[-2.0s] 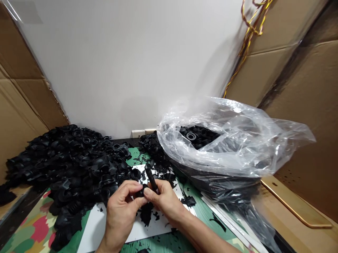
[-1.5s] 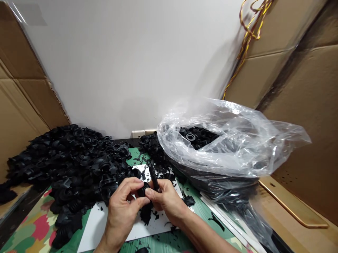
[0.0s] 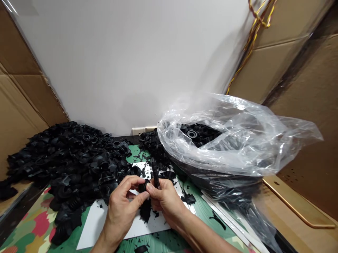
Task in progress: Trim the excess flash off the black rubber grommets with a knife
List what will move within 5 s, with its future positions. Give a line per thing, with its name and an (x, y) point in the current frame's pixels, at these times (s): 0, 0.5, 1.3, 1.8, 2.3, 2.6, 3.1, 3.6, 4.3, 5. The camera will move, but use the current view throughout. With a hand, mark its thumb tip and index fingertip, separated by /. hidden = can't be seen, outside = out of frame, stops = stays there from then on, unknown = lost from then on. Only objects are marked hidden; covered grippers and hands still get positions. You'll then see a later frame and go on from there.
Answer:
black-handled trimming knife: (156, 176) (155, 177) (172, 178) (168, 184) (168, 184) (161, 180) (168, 182) (167, 192) (180, 170) (154, 175)
black ribbed rubber grommet: (144, 187) (142, 188) (137, 192) (137, 194) (138, 194) (139, 193) (137, 194) (138, 194) (142, 193) (140, 188)
left hand: (146, 190)/(145, 182) (143, 191)/(144, 184) (141, 193)/(143, 189) (141, 192)/(143, 191) (141, 193)/(143, 193) (142, 194)/(145, 193) (142, 192)/(143, 194) (145, 194)/(144, 196) (145, 194)/(143, 190) (143, 192)/(139, 181)
right hand: (146, 183)/(153, 190) (145, 184)/(153, 192) (153, 183)/(153, 183) (148, 189)/(149, 189) (148, 189)/(149, 191) (149, 186)/(152, 190) (149, 187)/(150, 189) (148, 192)/(146, 198) (162, 172)/(162, 175) (146, 188)/(148, 191)

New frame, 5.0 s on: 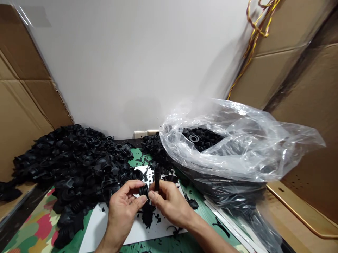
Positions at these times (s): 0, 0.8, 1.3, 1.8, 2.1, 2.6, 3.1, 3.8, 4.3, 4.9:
black-handled trimming knife: (157, 179) (158, 174) (213, 115) (199, 171) (195, 167) (177, 154) (157, 173) (141, 192) (141, 209) (144, 198)
black ribbed rubber grommet: (138, 175) (138, 175) (138, 175) (140, 172) (141, 170) (147, 178) (144, 183) (144, 186) (143, 194) (140, 183)
left hand: (146, 195)/(143, 185) (143, 189)/(139, 178) (122, 178)/(123, 176) (143, 173)/(144, 174) (142, 168)/(142, 164) (144, 175)/(143, 170) (141, 178)/(140, 174) (148, 179)/(148, 181) (146, 185)/(147, 185) (147, 178)/(145, 183)
right hand: (149, 191)/(151, 195) (153, 184)/(152, 189) (214, 125)/(214, 129) (186, 173)/(181, 176) (178, 171)/(170, 170) (167, 157)/(165, 169) (154, 177)/(150, 175) (149, 191)/(147, 189) (153, 200)/(150, 202) (151, 191)/(148, 193)

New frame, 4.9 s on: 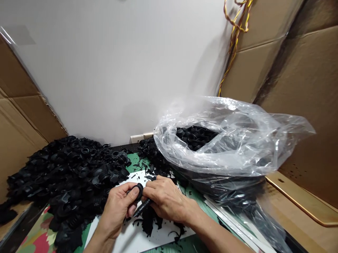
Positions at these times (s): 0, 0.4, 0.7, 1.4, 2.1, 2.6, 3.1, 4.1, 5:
black-handled trimming knife: (143, 207) (161, 172) (153, 178) (154, 184) (153, 186) (159, 162) (161, 162) (170, 170) (165, 174)
black ribbed rubber grommet: (137, 191) (128, 196) (125, 193) (133, 194) (137, 194) (138, 195) (140, 196) (136, 189) (124, 185)
left hand: (143, 186)/(142, 191) (129, 192)/(129, 202) (126, 186)/(133, 191) (140, 200)/(133, 179) (143, 195)/(143, 195) (168, 236)/(159, 241) (143, 197)/(139, 187) (134, 189)/(138, 180) (121, 182)/(126, 176)
right hand: (149, 199)/(146, 201) (162, 167)/(160, 173) (151, 177)/(145, 177) (147, 187)/(141, 184) (137, 193)/(137, 189) (150, 166)/(150, 175) (154, 166)/(150, 166) (161, 170)/(152, 179) (155, 179)/(153, 184)

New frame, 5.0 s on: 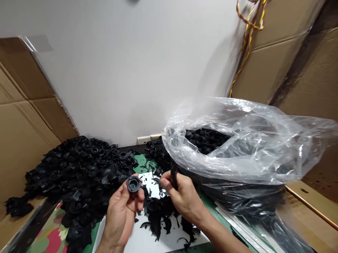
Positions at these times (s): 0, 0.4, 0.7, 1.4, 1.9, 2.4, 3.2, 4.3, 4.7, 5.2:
black-handled trimming knife: (174, 176) (173, 181) (164, 190) (178, 178) (186, 179) (185, 176) (178, 181) (186, 172) (183, 173) (171, 179)
black ribbed rubber grommet: (133, 185) (146, 191) (152, 197) (135, 187) (140, 191) (142, 192) (145, 192) (145, 194) (143, 193) (143, 192)
left hand: (130, 182)/(134, 176) (143, 187)/(150, 183) (152, 194)/(153, 187) (136, 185)/(140, 188) (137, 188)/(141, 180) (140, 189)/(144, 183) (143, 191)/(144, 186) (144, 191)/(147, 190) (141, 190)/(145, 189) (142, 190)/(144, 188)
right hand: (163, 181)/(161, 186) (163, 179)/(158, 179) (160, 189)/(155, 193) (174, 179)/(168, 179) (171, 171)/(169, 179) (166, 178)/(161, 180) (156, 189)/(157, 191) (171, 172)/(170, 175) (165, 178)/(165, 183) (161, 182)/(159, 187)

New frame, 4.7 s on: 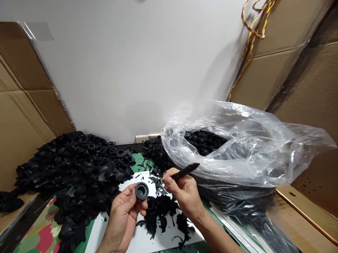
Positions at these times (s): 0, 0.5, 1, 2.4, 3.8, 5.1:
black-handled trimming knife: (182, 173) (170, 178) (150, 197) (171, 182) (174, 173) (170, 179)
black ribbed rubber grommet: (142, 191) (141, 190) (144, 189) (145, 191) (146, 195) (150, 189)
left hand: (140, 188)/(143, 187) (140, 188)/(143, 186) (144, 191)/(141, 187) (143, 188)/(145, 186) (146, 189)/(149, 192) (147, 195)/(154, 193)
right hand: (165, 177)/(164, 182) (160, 180)/(157, 186) (154, 199)/(148, 205) (170, 184)/(169, 186) (170, 174)/(173, 181) (155, 186)/(157, 188)

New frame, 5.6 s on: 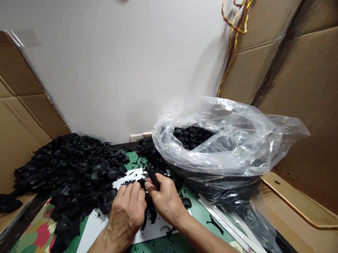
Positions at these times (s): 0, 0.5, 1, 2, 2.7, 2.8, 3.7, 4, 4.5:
black-handled trimming knife: (153, 178) (159, 173) (162, 167) (162, 170) (156, 173) (158, 171) (161, 173) (161, 173) (159, 176)
black ribbed rubber grommet: (143, 184) (146, 179) (138, 178) (139, 178) (142, 182) (143, 183) (145, 185) (145, 185) (147, 189)
left hand: (142, 191)/(143, 200) (131, 167)/(133, 174) (135, 173)/(138, 172) (137, 173)/(139, 172) (142, 177)/(138, 176) (142, 178)/(135, 178) (138, 184)/(143, 187) (138, 183)/(142, 188) (143, 186)/(144, 196)
right hand: (149, 183)/(147, 188) (153, 176)/(152, 182) (156, 170)/(161, 176) (160, 173)/(155, 170) (143, 179)/(143, 177) (143, 179)/(144, 176) (145, 182)/(147, 177) (145, 182)/(146, 176) (147, 188)/(146, 179)

